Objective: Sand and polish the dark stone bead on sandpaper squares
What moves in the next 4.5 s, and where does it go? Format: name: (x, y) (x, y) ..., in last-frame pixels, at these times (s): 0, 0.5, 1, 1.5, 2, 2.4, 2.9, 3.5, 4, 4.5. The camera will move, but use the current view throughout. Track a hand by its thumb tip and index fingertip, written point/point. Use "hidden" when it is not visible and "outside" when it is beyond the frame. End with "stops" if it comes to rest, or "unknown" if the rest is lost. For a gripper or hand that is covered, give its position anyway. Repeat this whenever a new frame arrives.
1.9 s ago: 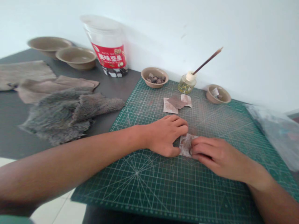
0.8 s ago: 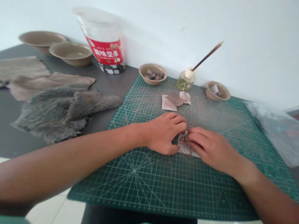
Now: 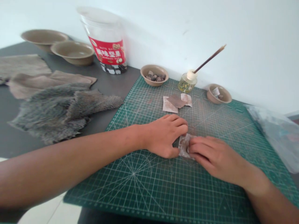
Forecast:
dark stone bead: (188, 149) (192, 137) (184, 149) (195, 145) (189, 137) (191, 149) (189, 137) (186, 139) (188, 154) (190, 135)
right hand: (192, 150)/(188, 151) (193, 144)/(191, 146) (191, 149)/(188, 151) (194, 148)/(192, 150) (193, 144)/(191, 146) (192, 151)/(190, 152) (192, 145)/(190, 146) (191, 146)/(188, 147) (192, 153)/(189, 155) (194, 143)/(192, 143)

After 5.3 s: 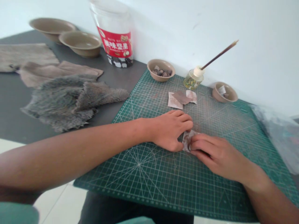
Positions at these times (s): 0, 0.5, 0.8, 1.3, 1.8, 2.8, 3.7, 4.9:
dark stone bead: (190, 147) (196, 132) (194, 131) (187, 148) (197, 134) (196, 136) (195, 131) (193, 133)
right hand: (194, 147)/(191, 147) (197, 140)/(194, 141) (197, 140)/(193, 140) (195, 147)/(192, 148) (198, 141)/(195, 141) (196, 141)/(194, 141) (198, 139)/(196, 140) (196, 139)/(193, 139)

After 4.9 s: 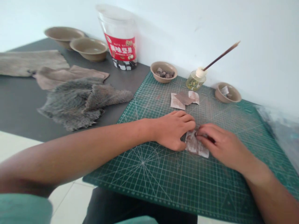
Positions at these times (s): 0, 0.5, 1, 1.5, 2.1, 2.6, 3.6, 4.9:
dark stone bead: (196, 134) (188, 147) (200, 139) (193, 135) (192, 137) (194, 149) (195, 138) (199, 138)
right hand: (200, 140)/(197, 141) (196, 145)/(193, 146) (199, 144)/(197, 144) (199, 141)/(197, 142) (199, 143)/(196, 143) (197, 149)/(195, 150) (201, 142)/(198, 143) (200, 142)/(199, 142)

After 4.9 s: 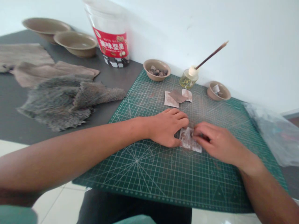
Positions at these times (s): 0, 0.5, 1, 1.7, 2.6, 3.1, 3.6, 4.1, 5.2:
dark stone bead: (192, 134) (207, 132) (211, 130) (205, 134) (204, 138) (209, 135) (202, 130) (186, 137) (191, 135)
left hand: (181, 144)/(185, 130) (193, 137)/(198, 121) (207, 140)/(207, 121) (211, 144)/(213, 137) (212, 130)/(202, 141) (209, 137)/(212, 135) (199, 136)/(203, 123) (181, 142)/(185, 131) (181, 144)/(183, 130)
right hand: (193, 138)/(193, 139) (212, 132)/(207, 123) (220, 129)/(217, 124) (212, 136)/(208, 128) (210, 138)/(208, 131) (213, 134)/(211, 126) (205, 132)/(206, 126) (188, 142)/(187, 139) (193, 141)/(190, 143)

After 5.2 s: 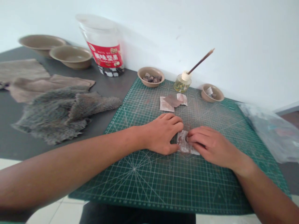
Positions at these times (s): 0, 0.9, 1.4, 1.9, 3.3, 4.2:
dark stone bead: (187, 139) (188, 132) (185, 134) (184, 145) (184, 135) (185, 133)
right hand: (189, 145)/(186, 147) (190, 139)/(188, 140) (190, 138)/(186, 140) (189, 145)/(188, 148) (189, 140)/(188, 141) (191, 140)/(189, 141)

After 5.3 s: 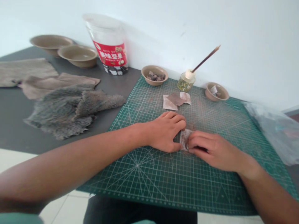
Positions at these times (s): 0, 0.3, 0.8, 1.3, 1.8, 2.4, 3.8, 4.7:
dark stone bead: (187, 146) (187, 144) (192, 139) (190, 130) (184, 138) (185, 134) (191, 146) (190, 146)
right hand: (192, 144)/(191, 147) (192, 143)/(191, 145) (192, 143)/(192, 145) (193, 138)/(192, 140) (191, 139)/(190, 142) (192, 137)/(190, 139) (194, 145)/(194, 148) (193, 143)/(194, 147)

